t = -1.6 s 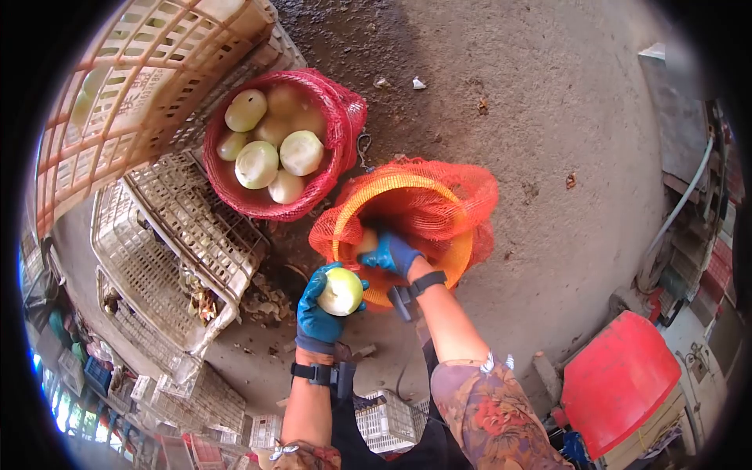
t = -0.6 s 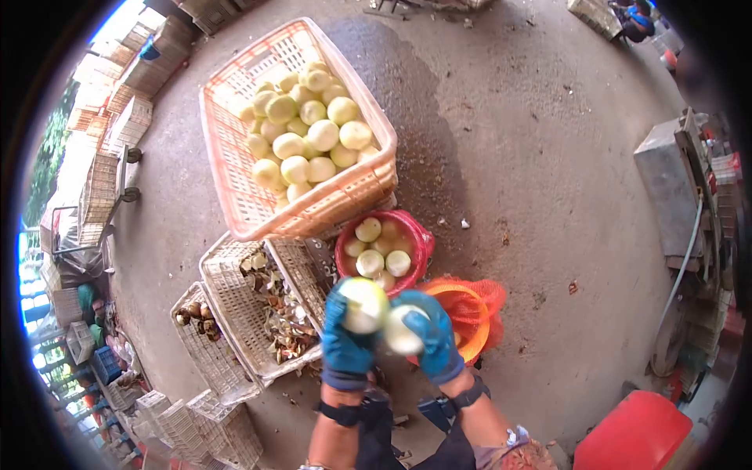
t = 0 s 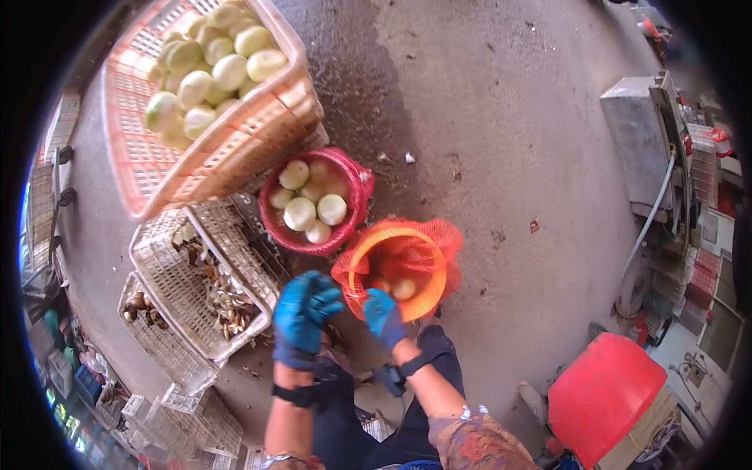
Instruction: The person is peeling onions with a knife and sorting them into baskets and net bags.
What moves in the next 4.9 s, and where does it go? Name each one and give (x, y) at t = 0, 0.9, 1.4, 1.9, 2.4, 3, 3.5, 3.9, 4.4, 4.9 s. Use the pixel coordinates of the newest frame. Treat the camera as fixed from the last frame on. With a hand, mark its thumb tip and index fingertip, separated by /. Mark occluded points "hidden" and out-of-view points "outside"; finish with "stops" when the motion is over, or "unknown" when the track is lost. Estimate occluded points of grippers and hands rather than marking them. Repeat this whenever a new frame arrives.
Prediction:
orange mesh bag: (429, 243) (429, 243) (429, 243) (429, 243) (429, 243) (429, 243) (429, 243) (432, 242) (434, 242) (446, 255)
large white peeled onion: hidden hidden (409, 287) (412, 293) (423, 301) (215, 63) (239, 88) hidden hidden hidden
small pale peeled onion: hidden hidden (376, 293) (380, 298) (347, 276) (332, 314) (146, 206) (285, 195) (333, 179) (333, 179)
left hand: (298, 282)/(311, 273) (397, 292)/(389, 281) (386, 278)/(390, 273) (393, 290)/(391, 274) (338, 260)/(349, 253) (314, 302)/(321, 294) (144, 207)/(150, 190) (257, 202)/(240, 184) (340, 191)/(331, 180) (415, 335)/(414, 315)
right hand: (361, 303)/(361, 290) (395, 284)/(399, 273) (418, 286)/(412, 272) (426, 288)/(419, 274) (450, 289)/(424, 275) (280, 88)/(274, 61) (470, 288)/(468, 283) (439, 273)/(446, 269) (440, 277)/(445, 279) (479, 273)/(480, 278)

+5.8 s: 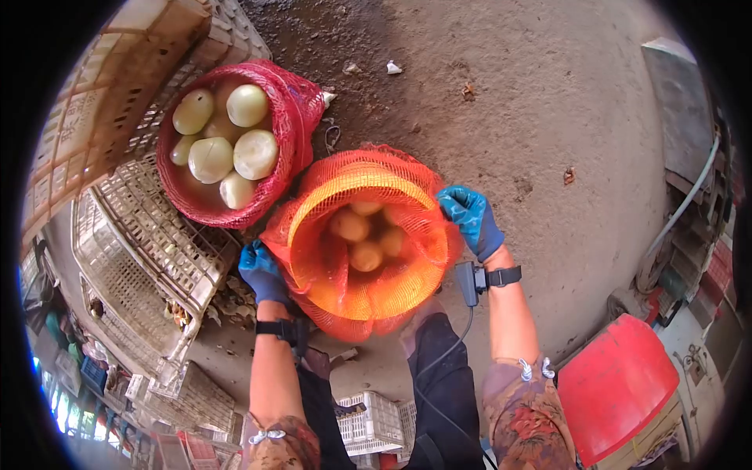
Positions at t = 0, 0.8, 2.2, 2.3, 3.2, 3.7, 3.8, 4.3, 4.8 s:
orange mesh bag: (394, 176) (393, 165) (376, 158) (374, 156) (385, 155) stops
peeled onion: hidden hidden hidden hidden hidden (356, 230) (355, 227) (351, 247) hidden
small yellowish peeled onion: hidden hidden hidden hidden hidden (379, 250) (374, 248) (375, 277) hidden
left hand: (262, 242)/(266, 241) (287, 287)/(295, 265) (271, 242)/(276, 235) (278, 238)/(281, 241) (273, 292)/(289, 281) (343, 216)/(342, 208) (350, 211)/(348, 203) (340, 235)/(346, 219) unknown
right hand: (442, 198)/(438, 196) (462, 237)/(461, 210) (417, 178)/(415, 178) (419, 174)/(418, 172) (395, 256)/(401, 230) (372, 228)/(379, 221) (365, 226)/(370, 224) (376, 249)/(371, 233) unknown

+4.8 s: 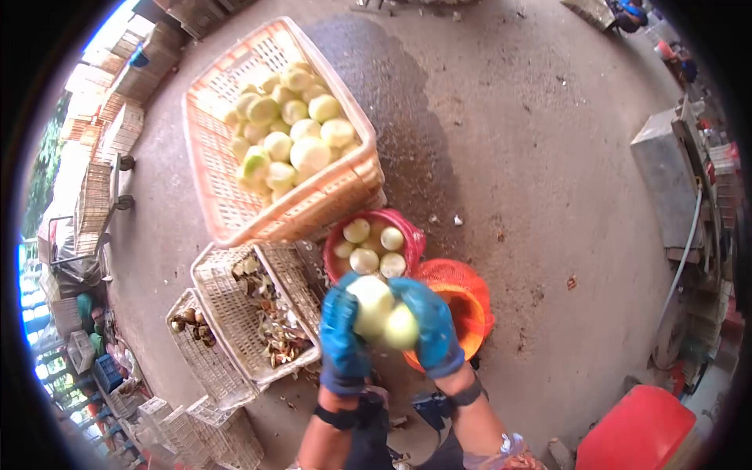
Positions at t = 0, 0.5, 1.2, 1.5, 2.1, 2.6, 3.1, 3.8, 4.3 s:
peeled onion: hidden hidden hidden (437, 340) (339, 290) hidden hidden hidden hidden
peeled onion: hidden hidden hidden (444, 318) (395, 259) hidden hidden hidden hidden
white peeled onion: hidden hidden hidden hidden hidden (444, 329) (447, 335) (452, 345) (401, 222)
left hand: (347, 299)/(354, 277) (326, 296)/(343, 283) (426, 315)/(427, 309) (428, 320)/(432, 317) (311, 279)/(333, 263) (372, 309)/(386, 305) (415, 336)/(421, 333) (441, 339)/(450, 334) (408, 369)/(417, 361)
right hand: (407, 311)/(397, 287) (395, 326)/(396, 313) (437, 303)/(442, 301) (444, 310)/(446, 303) (415, 253)/(410, 229) (407, 333)/(410, 325) (432, 342)/(435, 327) (454, 337)/(447, 332) (421, 207)/(400, 194)

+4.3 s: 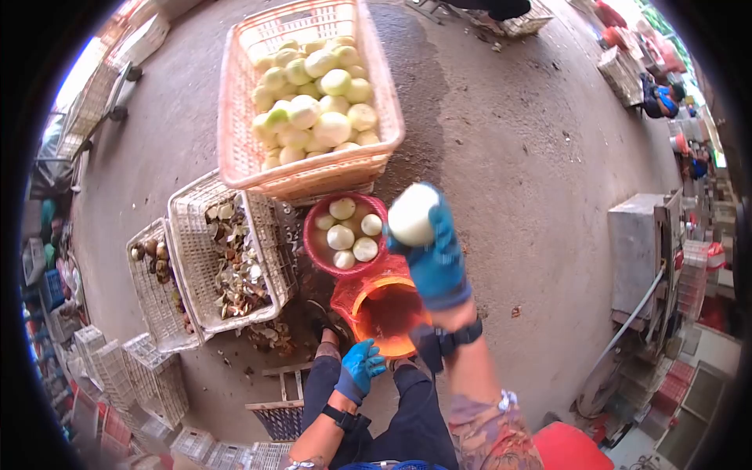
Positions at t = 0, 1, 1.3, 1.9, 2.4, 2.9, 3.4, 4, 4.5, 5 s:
small pale peeled onion: (371, 224) (371, 224) (371, 224) (371, 224) (371, 224) (371, 224) (374, 226) (308, 249) (320, 107) (320, 107)
large peeled onion: (340, 237) (340, 237) (337, 241) (377, 168) (356, 93) stops
flat-cut peeled onion: (365, 249) (365, 249) (365, 249) (365, 249) (360, 249) (356, 249) (324, 271) (265, 249) (299, 159) (299, 159)
left hand: (363, 344)/(371, 340) (326, 306)/(340, 299) (317, 280)/(326, 273) (304, 254)/(315, 244) (334, 234)/(329, 217) (332, 250)/(336, 244) (306, 264)/(317, 259) (241, 250)/(253, 233) (271, 233)/(276, 226) (347, 256)/(337, 246)
right hand: (440, 210)/(420, 193) (334, 248)/(339, 222) (329, 247)/(337, 225) (326, 151)/(351, 127) (361, 252)/(364, 233) (345, 250)/(354, 234) (365, 229)/(361, 220) (270, 234)/(286, 196) (330, 230)/(325, 223) (335, 239)/(341, 227)

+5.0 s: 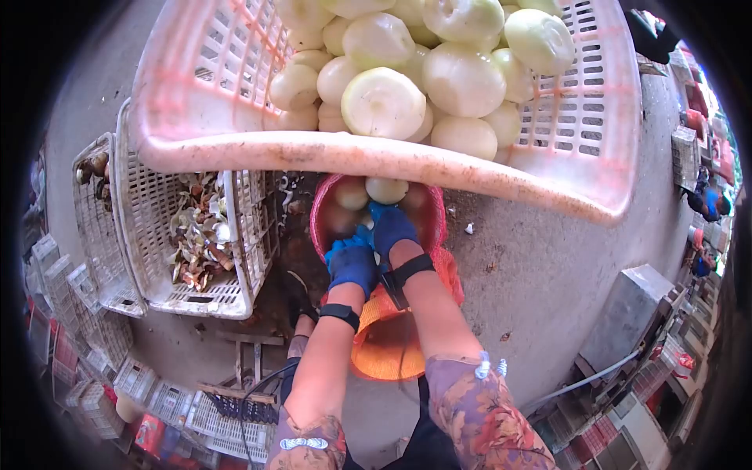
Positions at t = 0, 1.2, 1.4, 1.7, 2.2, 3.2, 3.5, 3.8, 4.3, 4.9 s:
white peeled onion: hidden outside (294, 99) stops
peeled onion: (367, 221) outside (431, 24) stops
yellowish peeled onion: hidden hidden hidden hidden (385, 235) (397, 103) outside hidden hidden hidden
peeled onion with dark spot: (387, 188) (387, 188) (387, 188) (387, 188) (387, 188) (387, 188) (387, 188) (383, 194) (356, 243) (377, 233)
small white peeled onion: hidden hidden hidden hidden hidden hidden (357, 258) (357, 258) (357, 258) (390, 243)

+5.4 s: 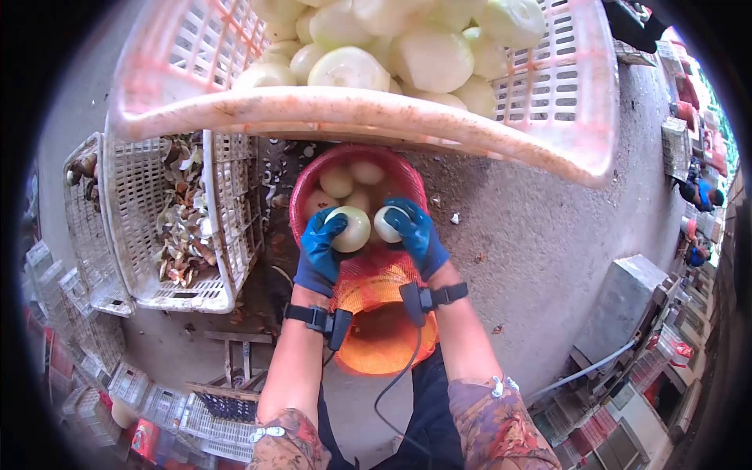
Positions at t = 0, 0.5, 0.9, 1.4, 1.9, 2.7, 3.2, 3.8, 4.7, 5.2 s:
peeled onion with dark spot: (348, 228) (315, 270) (203, 51) outside outside outside outside outside outside hidden
small white peeled onion: (391, 223) (395, 251) (481, 15) outside outside outside outside outside outside hidden
white peeled onion: hidden hidden (344, 244) (344, 244) (349, 245) (315, 264) (304, 272) (317, 308) (413, 98) hidden
greenish peeled onion: hidden hidden hidden hidden hidden (361, 216) (364, 248) (367, 291) (480, 22) hidden
left hand: (339, 220)/(342, 209) (276, 278)/(304, 240) unknown
right hand: (386, 217)/(386, 200) (443, 243)/(398, 243) unknown

